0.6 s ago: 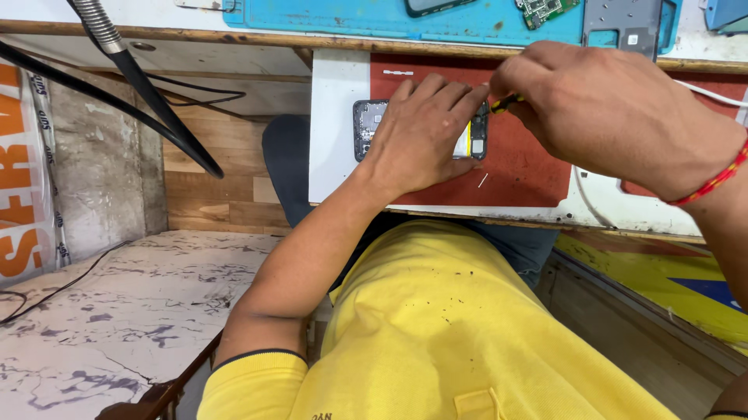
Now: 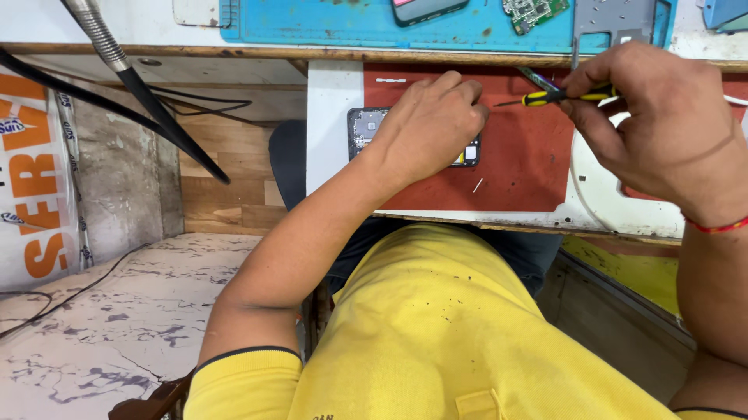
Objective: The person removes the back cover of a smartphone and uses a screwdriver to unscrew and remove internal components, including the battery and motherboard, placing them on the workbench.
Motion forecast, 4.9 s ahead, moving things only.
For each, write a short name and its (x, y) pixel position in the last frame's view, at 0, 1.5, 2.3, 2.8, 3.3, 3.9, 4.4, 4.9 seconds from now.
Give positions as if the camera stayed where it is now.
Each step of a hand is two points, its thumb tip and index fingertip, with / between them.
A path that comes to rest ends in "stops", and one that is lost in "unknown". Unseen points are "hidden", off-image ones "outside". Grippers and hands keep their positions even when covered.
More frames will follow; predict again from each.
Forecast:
yellow and black screwdriver: (554, 96) (584, 168) (531, 139) (500, 129) (488, 119) (494, 112) (501, 105) (501, 115)
left hand: (457, 122)/(461, 121) (563, 12)/(561, 4) (456, 172)/(461, 104) (458, 172)/(463, 104) (457, 169)/(457, 119) (454, 170)/(458, 152) stops
right hand: (567, 104)/(580, 86) (587, 176)/(614, 183) (530, 142)/(551, 145) (542, 148)/(529, 137) (510, 142)/(509, 118) (505, 120)/(506, 97) (509, 115)/(514, 93) (502, 118)/(509, 106)

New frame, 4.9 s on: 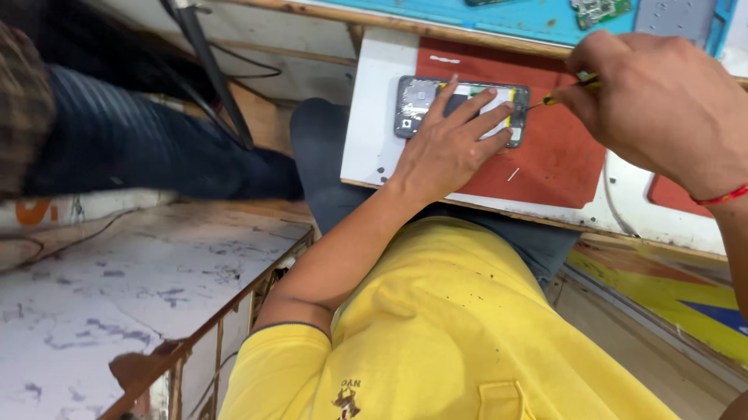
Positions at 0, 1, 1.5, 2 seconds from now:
yellow and black screwdriver: (563, 92) (564, 84) (602, 81) (628, 140)
left hand: (489, 146)/(502, 137) (502, 129)/(502, 117) (507, 106)/(505, 104) (511, 101)/(509, 101)
right hand: (565, 96)/(573, 85) (575, 94)/(567, 80) (628, 91)/(616, 83) (646, 154)/(644, 157)

